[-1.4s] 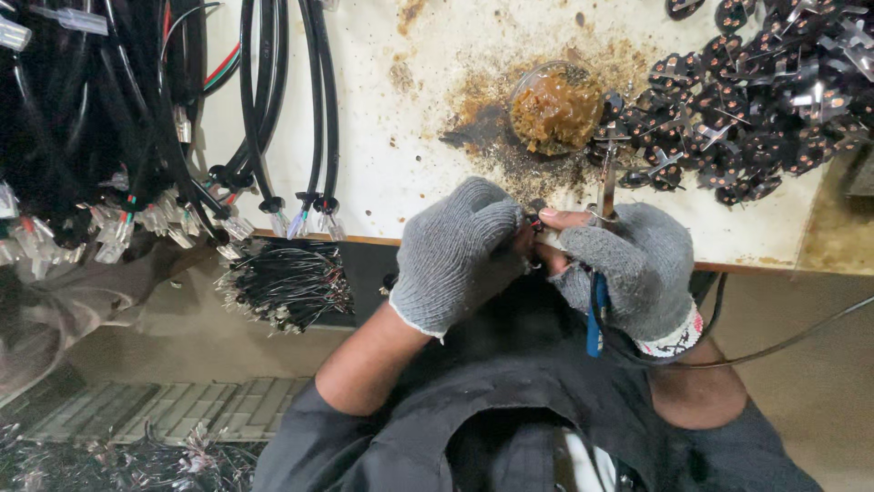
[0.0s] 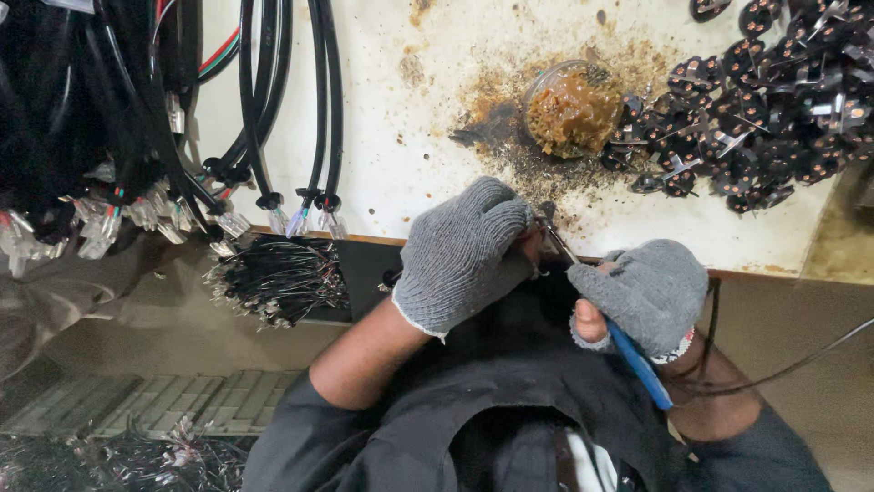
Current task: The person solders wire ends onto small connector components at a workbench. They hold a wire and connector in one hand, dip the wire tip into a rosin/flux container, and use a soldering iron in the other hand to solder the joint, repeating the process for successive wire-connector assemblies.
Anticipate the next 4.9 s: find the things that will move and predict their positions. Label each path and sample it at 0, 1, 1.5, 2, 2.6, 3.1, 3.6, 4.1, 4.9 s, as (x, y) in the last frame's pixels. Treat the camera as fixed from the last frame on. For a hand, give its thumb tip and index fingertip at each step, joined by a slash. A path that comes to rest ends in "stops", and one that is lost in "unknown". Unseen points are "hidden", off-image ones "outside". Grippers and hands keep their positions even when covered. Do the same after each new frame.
blue-handled soldering iron: (604, 312) (604, 309) (624, 312) (654, 263) (669, 264) (618, 267) (744, 286) (674, 299) (703, 282)
black cable with red and green wires: (526, 232) (532, 225) (533, 241) (531, 243) (534, 245) (529, 243) (501, 236) hidden hidden
small round black connector: (542, 219) (544, 214) (547, 227) (547, 233) (549, 235) (545, 239) (666, 210) (606, 234) (579, 262)
left hand: (536, 242)/(521, 233) (536, 238)/(523, 228) (538, 247)/(525, 238) (532, 251)/(520, 240) (534, 252)/(518, 242) (523, 261)/(523, 234) (481, 236)/(490, 196) (577, 280)/(571, 272) (572, 300)/(605, 253)
right hand: (574, 302)/(577, 277) (577, 298)/(573, 281) (584, 288)/(590, 276) (578, 235)/(571, 235) (595, 249)/(615, 224) (581, 244)/(558, 236) (676, 233)/(708, 224) (630, 272)/(619, 249) (598, 286)/(685, 254)

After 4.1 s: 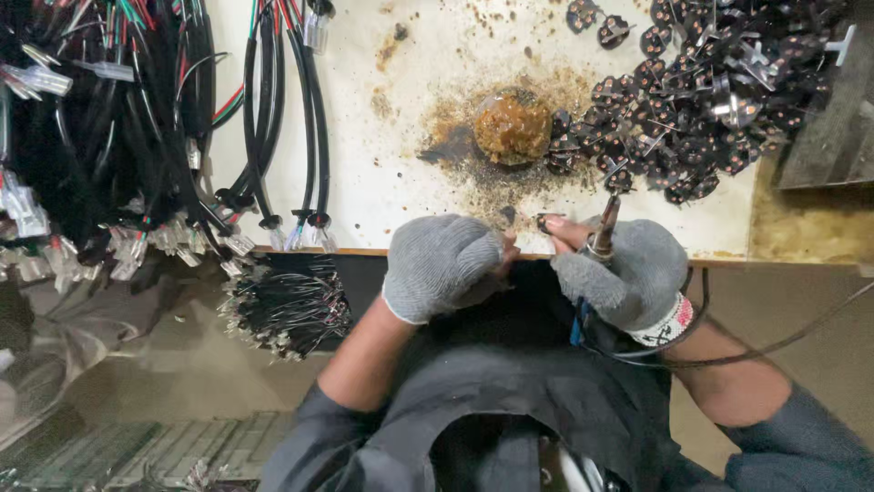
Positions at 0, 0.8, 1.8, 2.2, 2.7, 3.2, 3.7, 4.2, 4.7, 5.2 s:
blue-handled soldering iron: (594, 267) (599, 243) (613, 239) (604, 224) (570, 223) (588, 243) (626, 282) (621, 256) (627, 256) (620, 233)
black cable with red and green wires: (322, 120) (322, 120) (322, 120) (322, 120) (316, 108) (286, 177) (466, 317) (477, 274) (485, 267) (486, 256)
small round black connector: (545, 223) (522, 244) (521, 228) (530, 223) (523, 215) (523, 225) stops
left hand: (512, 255)/(503, 247) (506, 269)/(523, 226) (503, 241)/(498, 229) (499, 261)/(499, 241) (327, 147)/(290, 118) (279, 212)/(273, 205) (436, 347)/(449, 317) (497, 269)/(503, 243) (511, 269)/(510, 256) (510, 249)/(504, 240)
right hand: (558, 248)/(546, 229) (526, 256)/(582, 221) (550, 210)/(591, 200) (530, 212)/(558, 215) (507, 216)/(537, 202) (510, 250)/(563, 223) (545, 271)/(552, 270) (534, 254)/(538, 248) (545, 249)/(543, 248) (530, 240)/(597, 215)

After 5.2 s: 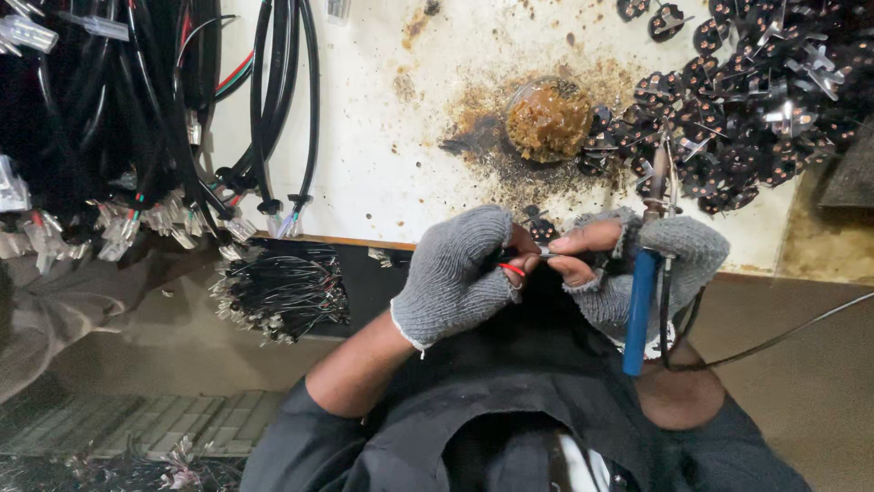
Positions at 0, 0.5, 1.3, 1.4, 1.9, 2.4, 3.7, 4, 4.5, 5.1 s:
blue-handled soldering iron: (647, 257) (646, 249) (620, 246) (619, 237) (613, 236) (605, 231) (601, 307) (600, 307) (602, 301) (610, 303)
black cable with red and green wires: (498, 264) (496, 256) (454, 165) (458, 155) (465, 154) (460, 156) (518, 229) stops
left hand: (529, 263)/(524, 254) (530, 262)/(520, 253) (507, 153)/(486, 151) (510, 147)/(489, 147) (519, 138)/(498, 141) (510, 138)/(492, 141) (525, 241)/(514, 219) (527, 241)/(513, 221) (526, 242)/(518, 207) (531, 236)/(517, 222)
right hand: (550, 255)/(625, 236) (563, 260)/(642, 213) (564, 210)/(581, 212) (555, 215)/(576, 218) (548, 236)/(577, 225) (541, 223)/(564, 208) (578, 291)/(574, 270) (578, 299)/(575, 278) (576, 287)/(571, 267) (578, 283)/(591, 270)

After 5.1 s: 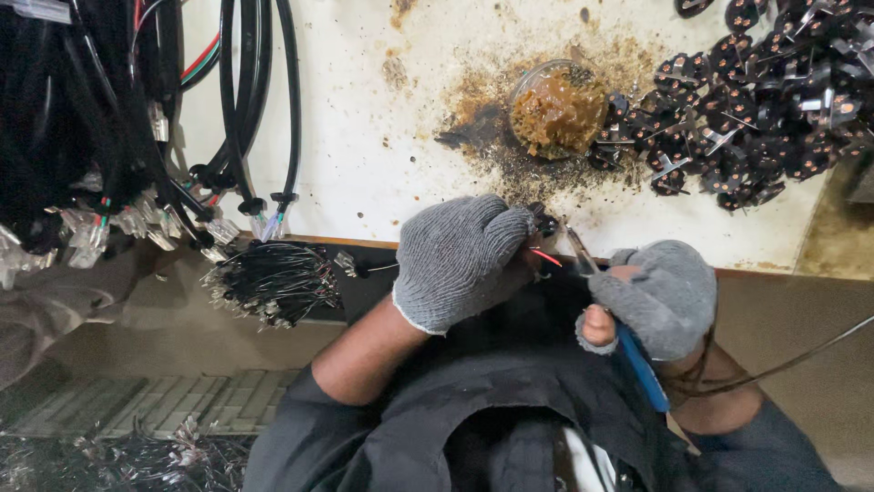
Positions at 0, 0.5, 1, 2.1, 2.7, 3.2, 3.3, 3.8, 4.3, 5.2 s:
blue-handled soldering iron: (616, 321) (659, 258) (657, 256) (639, 275) (640, 270) (647, 273) (646, 275) (658, 290) (673, 248) (680, 300)
black cable with red and green wires: (526, 249) (527, 247) (524, 244) (507, 253) (504, 268) (509, 275) (509, 275) (517, 284) (463, 145) (513, 322)
small round black connector: (546, 224) (546, 224) (546, 224) (530, 195) (541, 214) (541, 214) (543, 215) (538, 223) (485, 72) (568, 271)
left hand: (533, 251)/(518, 238) (534, 256)/(519, 236) (526, 260)/(515, 228) (531, 260)/(522, 251) (514, 287)/(511, 275) (528, 292)/(531, 277) (535, 295)/(529, 278) (536, 300)/(516, 290) (519, 141)/(496, 139) (552, 369)/(533, 345)
right hand: (582, 300)/(596, 285) (643, 260)/(617, 245) (556, 249)/(574, 237) (537, 276)/(556, 256) (555, 266)/(568, 267) (550, 286)/(561, 276) (553, 279)/(562, 272) (567, 288)/(586, 288) (589, 231)/(659, 225) (566, 285)/(594, 257)

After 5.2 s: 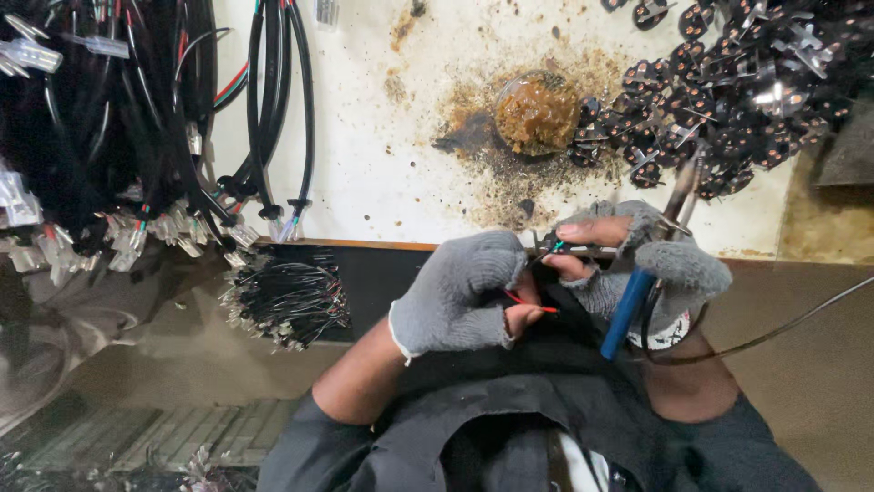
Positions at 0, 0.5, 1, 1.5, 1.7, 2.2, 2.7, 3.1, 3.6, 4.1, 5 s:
blue-handled soldering iron: (651, 257) (600, 245) (595, 237) (593, 239) (603, 278) (594, 294) (593, 298) (594, 301) (602, 307) (636, 280) (606, 253)
black cable with red and green wires: (503, 284) (494, 233) (506, 218) (511, 218) (509, 213) (507, 202) (509, 215) (509, 209) (517, 223) stops
small round black connector: (554, 245) (528, 218) (529, 209) (527, 208) (525, 205) (521, 194) (523, 207) (523, 202) (530, 217) (531, 223) (534, 223)
left hand: (539, 324)/(522, 304) (508, 249)/(502, 227) (513, 245)/(506, 218) (517, 228)/(502, 223) (517, 224)/(498, 224) (513, 215)/(497, 206) (513, 221)/(495, 222) (513, 223)/(497, 215) (526, 229)/(505, 227) (525, 229)/(503, 233) (523, 233)/(501, 234)
right hand: (550, 252)/(574, 225) (537, 221)/(548, 210) (536, 229)/(547, 205) (541, 226)/(548, 203) (549, 283)/(569, 225) (570, 269)/(563, 250) (562, 277)/(557, 258) (570, 285)/(559, 265) (575, 285)/(570, 268) (600, 261)/(606, 247) (550, 231)/(560, 235)

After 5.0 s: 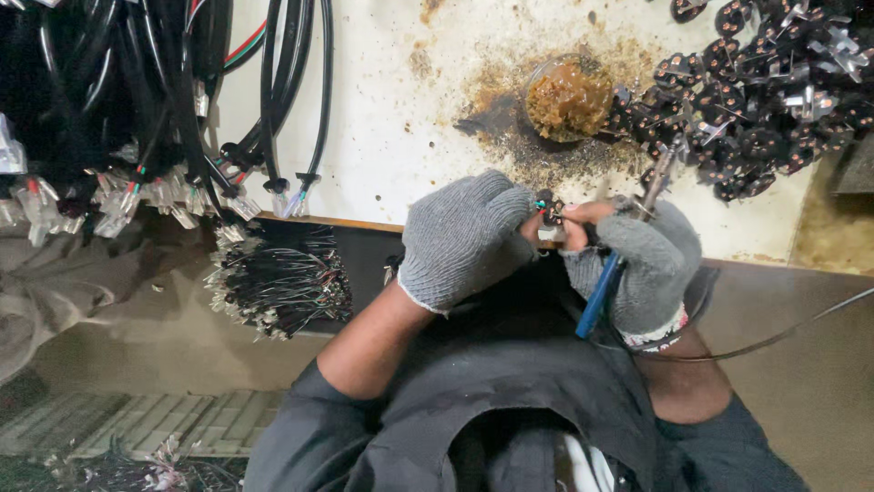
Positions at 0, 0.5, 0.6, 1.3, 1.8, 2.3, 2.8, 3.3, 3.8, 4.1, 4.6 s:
blue-handled soldering iron: (625, 243) (610, 247) (610, 245) (678, 254) (673, 245) (656, 296) (614, 290) (614, 289) (611, 290) (607, 285) (598, 291)
black cable with red and green wires: (533, 213) (466, 256) (443, 259) hidden hidden hidden hidden hidden hidden hidden hidden
small round black connector: (552, 210) (550, 212) (548, 212) (581, 230) (569, 237) (544, 216) (552, 203) (554, 203) (551, 191) stops
left hand: (539, 221)/(516, 220) (465, 272)/(473, 225) (436, 289)/(448, 246) (593, 262)/(585, 196) (551, 280)/(568, 230) (531, 236)/(563, 195) (548, 212)/(545, 195) (551, 212)/(548, 195) (550, 204)/(542, 191) (551, 203)/(545, 187) (549, 201)/(543, 184)
right hand: (568, 219)/(579, 222) (559, 221)/(570, 227) (562, 219)/(573, 224) (591, 235)/(613, 232) (589, 243)/(670, 219) (594, 317)/(605, 259) (577, 292)/(575, 288) (574, 291)/(580, 293) (586, 297)/(575, 285) (579, 296)/(579, 287) (566, 285)/(599, 274)

